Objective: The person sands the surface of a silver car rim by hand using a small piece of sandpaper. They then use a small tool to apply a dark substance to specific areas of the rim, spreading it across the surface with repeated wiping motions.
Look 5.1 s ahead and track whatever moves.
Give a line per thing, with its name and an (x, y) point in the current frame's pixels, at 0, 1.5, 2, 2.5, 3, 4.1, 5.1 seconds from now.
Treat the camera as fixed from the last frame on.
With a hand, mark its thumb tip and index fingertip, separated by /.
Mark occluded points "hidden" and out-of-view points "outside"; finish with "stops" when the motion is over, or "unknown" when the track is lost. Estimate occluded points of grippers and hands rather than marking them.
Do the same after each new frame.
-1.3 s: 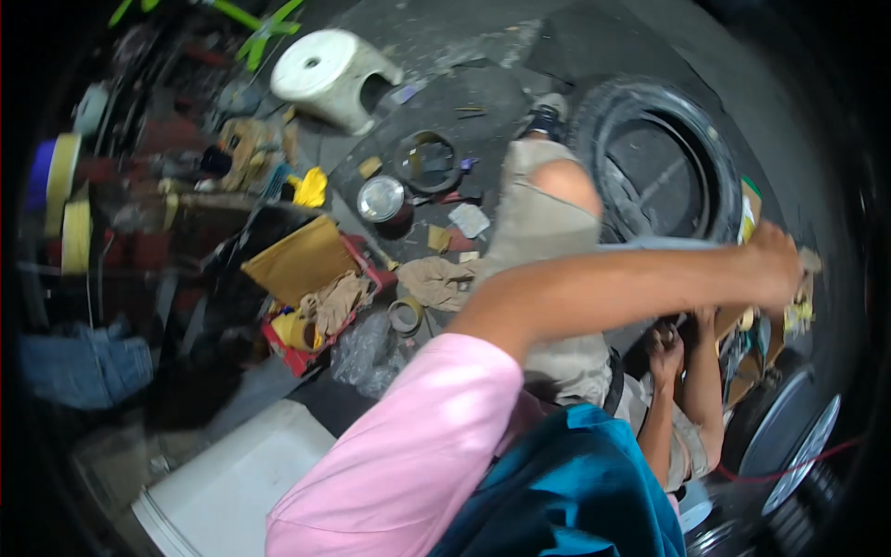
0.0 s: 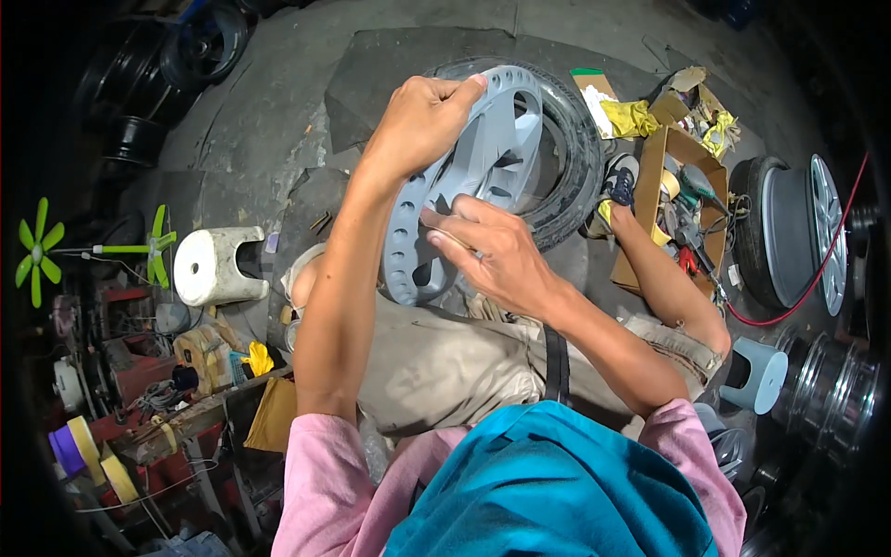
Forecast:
small tan sandpaper piece: (443, 223) (490, 122) (497, 118) (486, 126) (484, 159) (441, 186) (465, 169)
left hand: (480, 83)/(464, 113) (491, 73)/(478, 101) (492, 77)/(481, 99) (486, 82)/(474, 108) (480, 83)/(462, 116) (478, 96)/(461, 124) (468, 100)/(449, 121)
right hand: (446, 236)/(428, 210) (505, 146)/(499, 140) (517, 151)/(506, 137) (505, 167)/(481, 147) (491, 198)/(470, 174) (475, 268)/(479, 261) (474, 155)/(443, 172)

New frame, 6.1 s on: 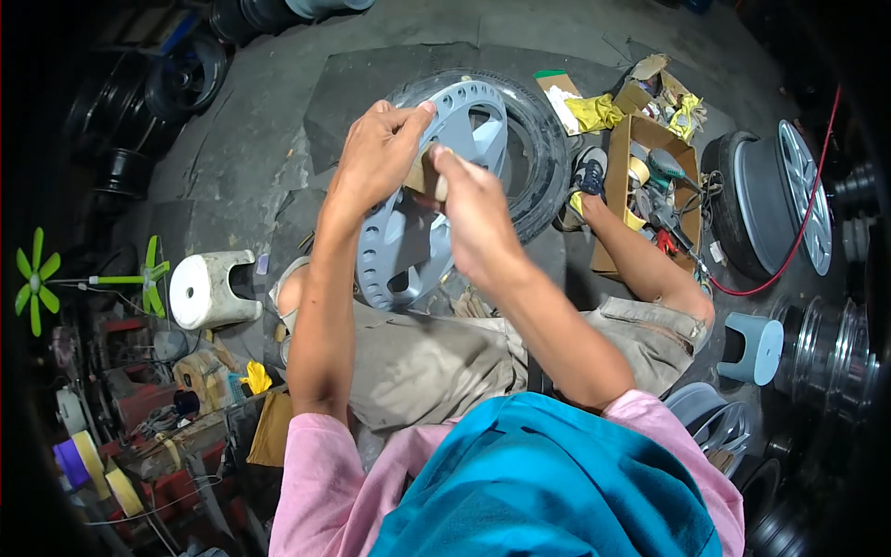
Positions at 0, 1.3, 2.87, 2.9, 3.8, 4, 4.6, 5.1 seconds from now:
silver-gray car rim face: (426, 199) (438, 198) (439, 197) (437, 200) (467, 197) (465, 201) (460, 202) (452, 205)
small tan sandpaper piece: (423, 173) (492, 151) (519, 134) (531, 129) (519, 76) (518, 76) (511, 77) (496, 79)
left hand: (430, 107)/(409, 133) (429, 125)/(423, 133) (440, 124)/(437, 145) (441, 125)/(437, 143) (400, 380)/(369, 383) (419, 372)/(404, 356) (434, 386)/(424, 361) (438, 389)/(437, 374)
right hand: (429, 159)/(404, 171) (497, 156)/(486, 140) (541, 116)/(517, 128) (552, 110)/(527, 121) (540, 66)/(524, 69) (536, 67)/(524, 70) (537, 67)/(520, 71) (523, 68)/(506, 73)

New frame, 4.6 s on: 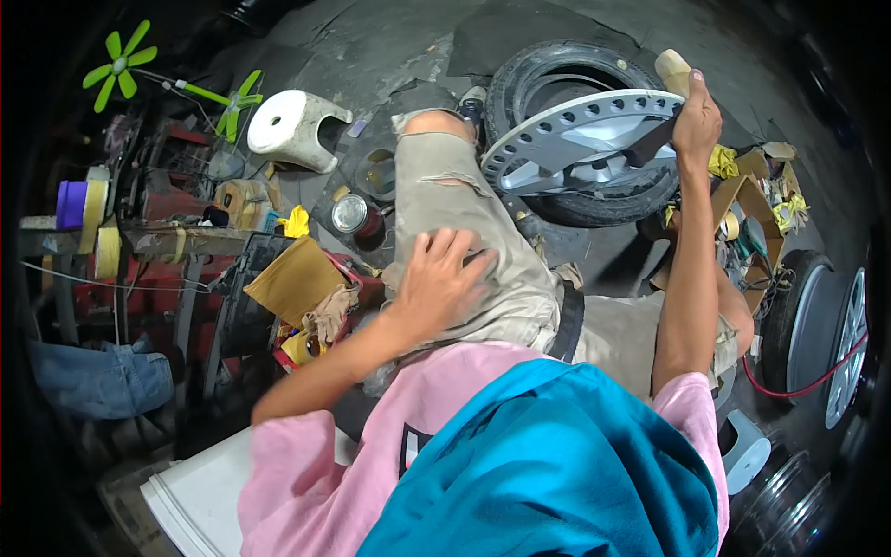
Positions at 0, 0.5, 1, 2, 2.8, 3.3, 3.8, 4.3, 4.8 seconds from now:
left hand: (479, 288)/(487, 255) (479, 295)/(487, 280) (422, 256)/(415, 250) (467, 282)/(469, 243) (510, 253)/(513, 214) (506, 249)/(511, 213) (458, 287)/(468, 255) (588, 336)/(610, 304) (627, 364)/(637, 340)
right hand: (699, 73)/(682, 72) (689, 66)/(671, 67) (686, 59)/(675, 62) (707, 75)/(694, 78) (697, 73)/(683, 79) (701, 76)/(686, 81) (709, 84)/(690, 80) (684, 64)/(667, 73) (686, 66)/(673, 76)

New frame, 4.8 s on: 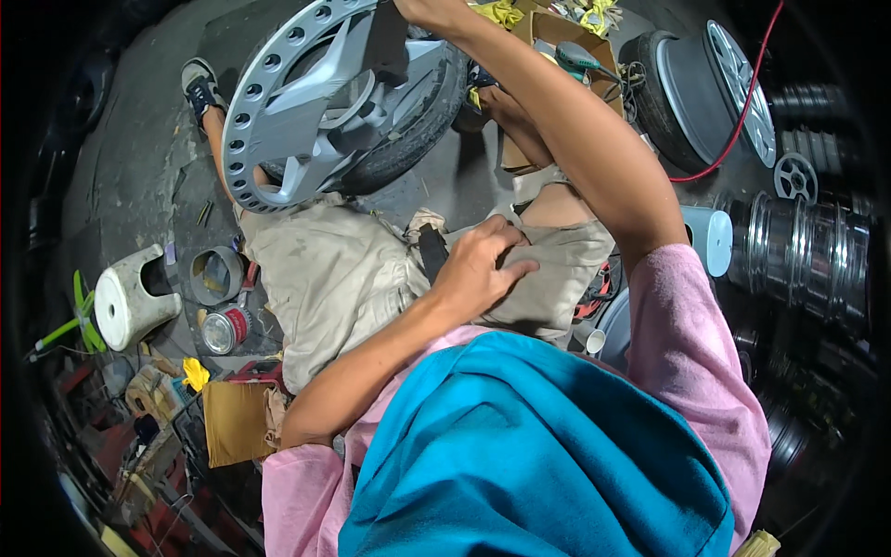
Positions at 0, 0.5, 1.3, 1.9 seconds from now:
left hand: (531, 270)/(523, 241) (508, 246)/(503, 233) (325, 33)/(292, 44) (295, 31)/(273, 40)
right hand: outside outside (473, 112)/(477, 110) (479, 83)/(494, 84)

